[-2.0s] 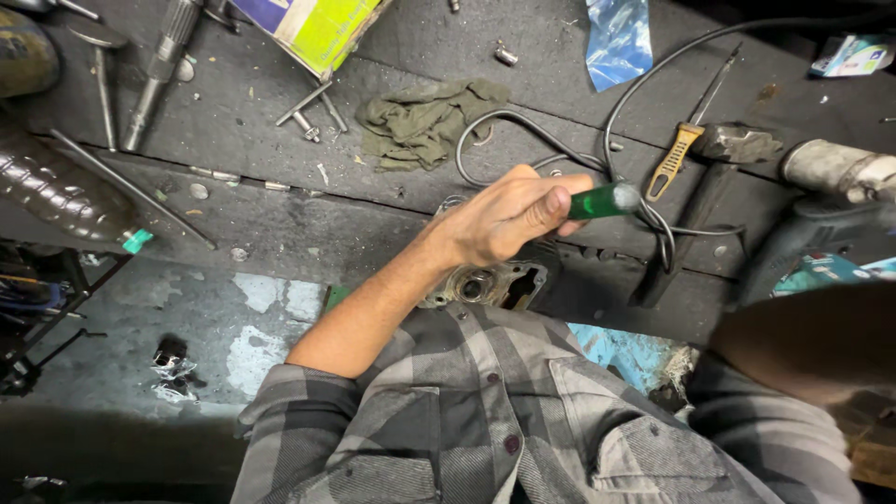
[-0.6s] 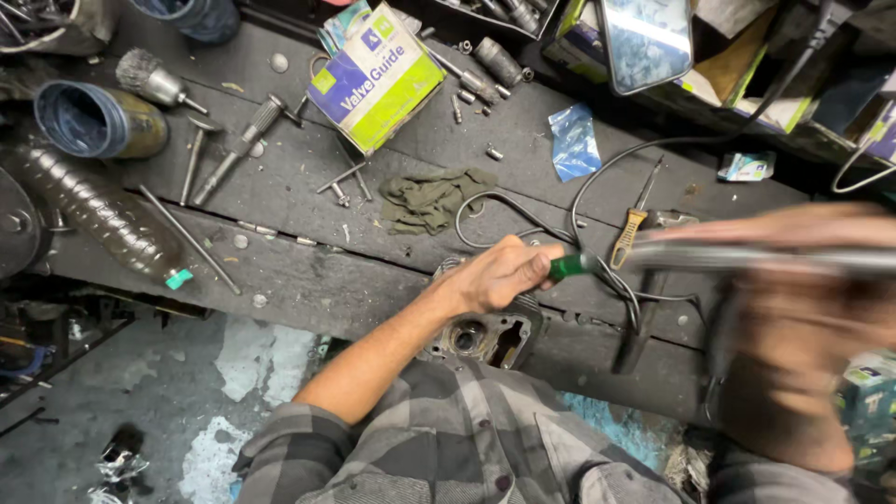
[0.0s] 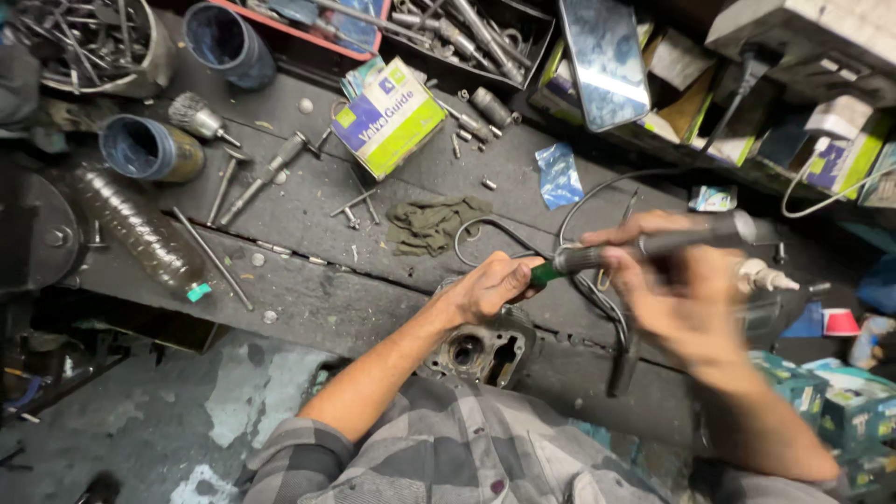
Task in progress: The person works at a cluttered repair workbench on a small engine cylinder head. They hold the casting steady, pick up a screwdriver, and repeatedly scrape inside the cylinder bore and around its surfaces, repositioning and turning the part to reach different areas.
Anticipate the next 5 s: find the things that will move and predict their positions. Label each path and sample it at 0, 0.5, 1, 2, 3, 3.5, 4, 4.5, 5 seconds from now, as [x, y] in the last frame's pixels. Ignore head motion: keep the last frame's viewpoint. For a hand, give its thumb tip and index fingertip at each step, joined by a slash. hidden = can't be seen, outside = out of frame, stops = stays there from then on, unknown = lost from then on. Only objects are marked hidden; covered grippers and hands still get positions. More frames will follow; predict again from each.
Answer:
finned metal cylinder head: [480, 343] [480, 343] [473, 356] [500, 339] [507, 351] stops
green-handled screwdriver: [525, 280] [537, 369] [561, 452] [693, 470] [590, 468] [600, 461] [567, 447] [547, 423] [630, 454]
steel rod tool with knurled grip: [658, 244] [568, 183] [549, 187] stops
copper gasket ring: hidden hidden hidden [488, 287] [503, 303] [499, 300] [493, 293] [492, 309] [429, 261]
left hand: [525, 270]/[530, 292] [556, 395]/[534, 373] [580, 479]/[583, 449] [469, 332]/[477, 302] [502, 357]/[477, 293] [502, 356]/[481, 298] [503, 365]/[479, 298] [509, 379]/[482, 294] [513, 382]/[454, 282]
right hand: [689, 242]/[698, 229] [575, 193]/[605, 169] [562, 411]/[542, 357] outside/[686, 503] [578, 502]/[607, 484] outside/[614, 495] [569, 499]/[578, 480] [563, 481]/[567, 459] [669, 497]/[655, 465]

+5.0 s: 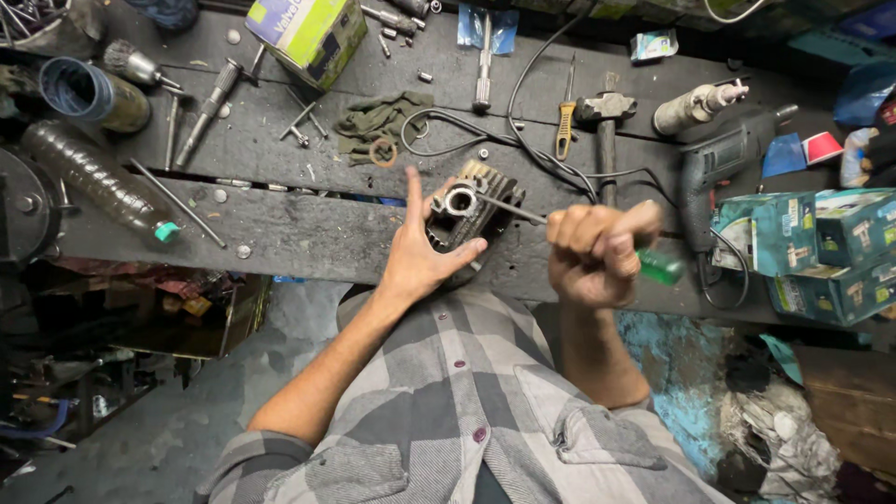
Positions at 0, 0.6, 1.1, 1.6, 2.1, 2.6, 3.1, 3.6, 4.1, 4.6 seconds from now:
finned metal cylinder head: [472, 217] [458, 212] [461, 223] [462, 222] [456, 212] [464, 213] [455, 211] [464, 212] [464, 190] [453, 205]
green-handled screwdriver: [581, 234] [515, 195] [538, 221] [595, 233] [493, 225] [577, 245] [558, 224] [552, 233] [556, 226] [490, 207]
left hand: [483, 249]/[405, 165] [472, 240]/[433, 183] [468, 252]/[433, 194] [467, 252]/[430, 190] [469, 251]/[432, 188] [463, 248]/[426, 185] [456, 250]/[422, 186] [459, 249]/[429, 184] [469, 221]/[431, 163] [463, 236]/[428, 177]
right hand: [623, 254]/[610, 242] [617, 239]/[582, 202] [629, 266]/[563, 231] [671, 303]/[586, 259] [613, 297]/[569, 250] [636, 291]/[578, 252] [633, 274]/[561, 242] [670, 288]/[642, 228] [664, 286]/[614, 245] [620, 236]/[571, 209]

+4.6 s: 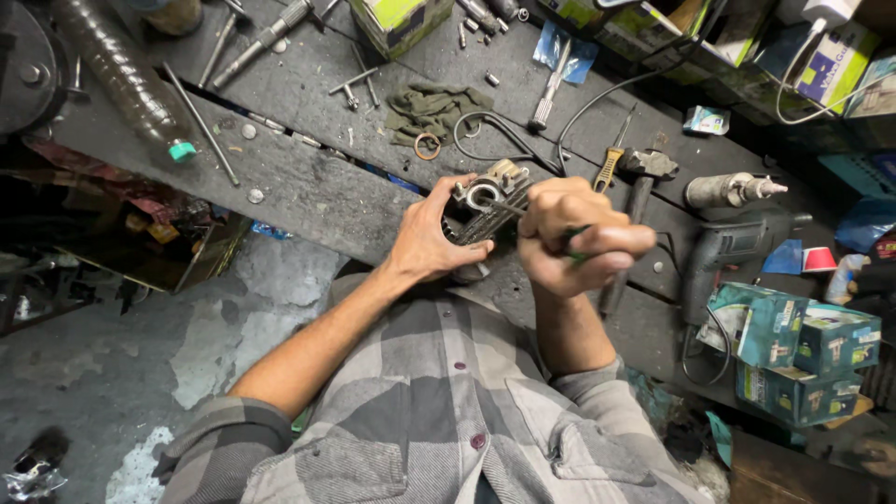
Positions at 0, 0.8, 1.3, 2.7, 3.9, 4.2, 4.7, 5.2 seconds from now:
finned metal cylinder head: [487, 213] [482, 223] [477, 222] [486, 243] [501, 236] [503, 252] [499, 237] [490, 230]
green-handled screwdriver: [553, 231] [602, 285] [549, 248] [586, 295] [553, 288] [612, 331] [592, 332] [542, 284]
left hand: [488, 246]/[470, 178] [474, 256]/[457, 186] [468, 264]/[456, 192] [463, 279]/[469, 207] [509, 264]/[486, 205] [482, 278]/[491, 214] [485, 262]/[481, 197] [479, 263]/[478, 198]
right hand: [683, 299]/[636, 258] [607, 328]/[621, 303] [665, 313]/[621, 276] [646, 352]/[638, 327] [621, 352]/[602, 320] [620, 355]/[632, 349] [557, 333]/[631, 356] [533, 320]/[609, 352]

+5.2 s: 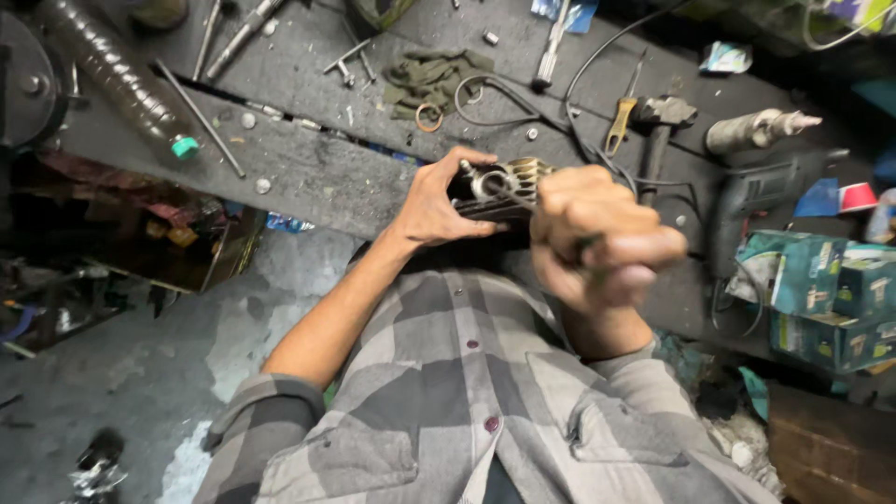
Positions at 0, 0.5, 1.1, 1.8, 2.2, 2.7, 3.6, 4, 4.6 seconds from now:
finned metal cylinder head: [504, 193] [502, 206] [512, 227] [511, 240] [508, 241] [505, 232] [515, 208] [505, 202] [485, 195]
green-handled screwdriver: [563, 230] [568, 250] [599, 227] [608, 234] [665, 235] [609, 212] [693, 257] [607, 214] [569, 229]
left hand: [495, 228]/[488, 160] [494, 236]/[496, 168] [488, 251]/[503, 174] [477, 267]/[504, 158] [472, 266]/[498, 161] [476, 260]/[492, 153] [502, 237]/[495, 138] [508, 225]/[485, 131] [491, 228]/[460, 137]
right hand: [556, 269]/[641, 292] [556, 268]/[624, 297] [571, 236]/[646, 205] [622, 253]/[653, 256] [652, 258]/[666, 258] [725, 250]/[741, 226] [825, 366]/[769, 299] [697, 249]/[690, 237] [662, 257]/[651, 248]

